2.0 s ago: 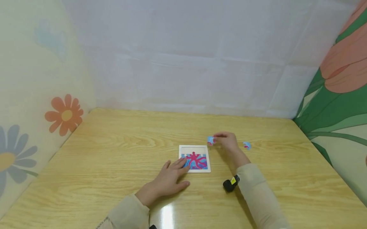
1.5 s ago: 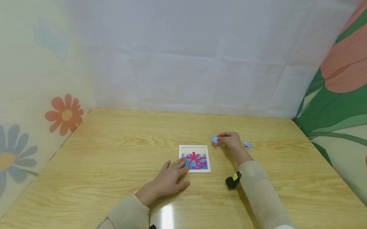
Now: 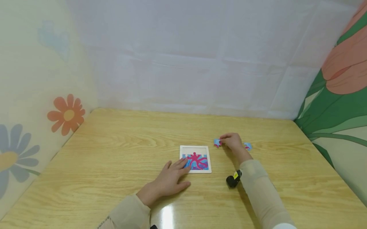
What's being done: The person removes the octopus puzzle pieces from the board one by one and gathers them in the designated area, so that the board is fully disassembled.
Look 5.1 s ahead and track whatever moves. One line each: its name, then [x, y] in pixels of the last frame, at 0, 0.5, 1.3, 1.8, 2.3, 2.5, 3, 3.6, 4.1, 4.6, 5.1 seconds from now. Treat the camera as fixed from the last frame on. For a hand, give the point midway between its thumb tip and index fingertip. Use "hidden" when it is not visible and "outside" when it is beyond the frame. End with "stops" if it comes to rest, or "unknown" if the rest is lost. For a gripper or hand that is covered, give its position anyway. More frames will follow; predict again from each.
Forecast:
right hand: [208, 139] [208, 138] [202, 143] [196, 151] [193, 155] [192, 156] [192, 157] [193, 157] [193, 155] stops

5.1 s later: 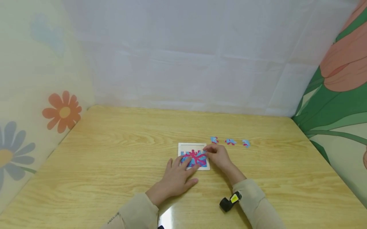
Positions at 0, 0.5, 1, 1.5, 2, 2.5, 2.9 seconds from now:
blue puzzle piece with pink tentacle: [201, 155] [203, 154] [212, 149] [225, 147] [239, 148] [246, 149] [249, 151]
right hand: [193, 151] [194, 149] [203, 145] [216, 143] [229, 143] [237, 145] [240, 146]

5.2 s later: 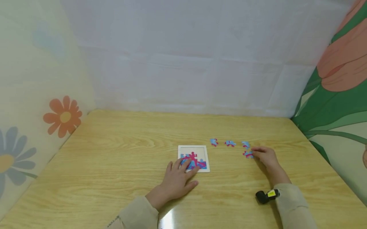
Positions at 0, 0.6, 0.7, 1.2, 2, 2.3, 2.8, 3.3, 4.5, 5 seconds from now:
right hand: [239, 149] [236, 141] [234, 140] [218, 137] [193, 146] [189, 150] [186, 153] stops

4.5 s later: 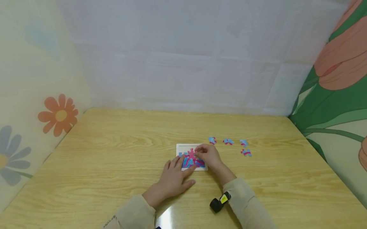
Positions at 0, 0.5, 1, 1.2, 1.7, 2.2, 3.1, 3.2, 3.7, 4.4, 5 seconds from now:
pink octopus body puzzle piece: [192, 154] [192, 154] [193, 153] [194, 153] [202, 150] [217, 149] [231, 151] stops
right hand: [183, 152] [184, 152] [185, 150] [185, 150] [193, 146] [208, 145] [222, 147] stops

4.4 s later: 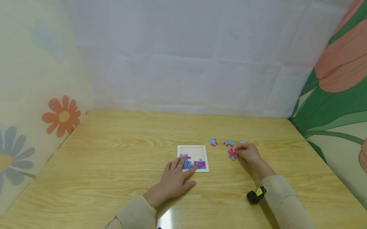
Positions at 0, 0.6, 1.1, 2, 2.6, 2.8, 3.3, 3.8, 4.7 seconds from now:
right hand: [223, 150] [223, 148] [219, 145] [187, 148] [180, 152] [178, 153] stops

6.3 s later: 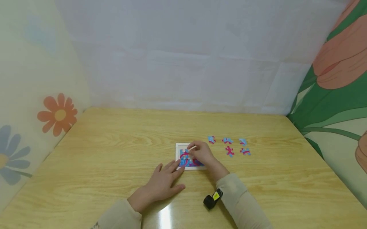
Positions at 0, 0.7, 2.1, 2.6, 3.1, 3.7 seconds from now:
blue puzzle piece with pink tentacle: [185, 154] [189, 150] [211, 148] [214, 150] stops
right hand: [177, 150] [181, 147] [202, 145] [205, 146] stops

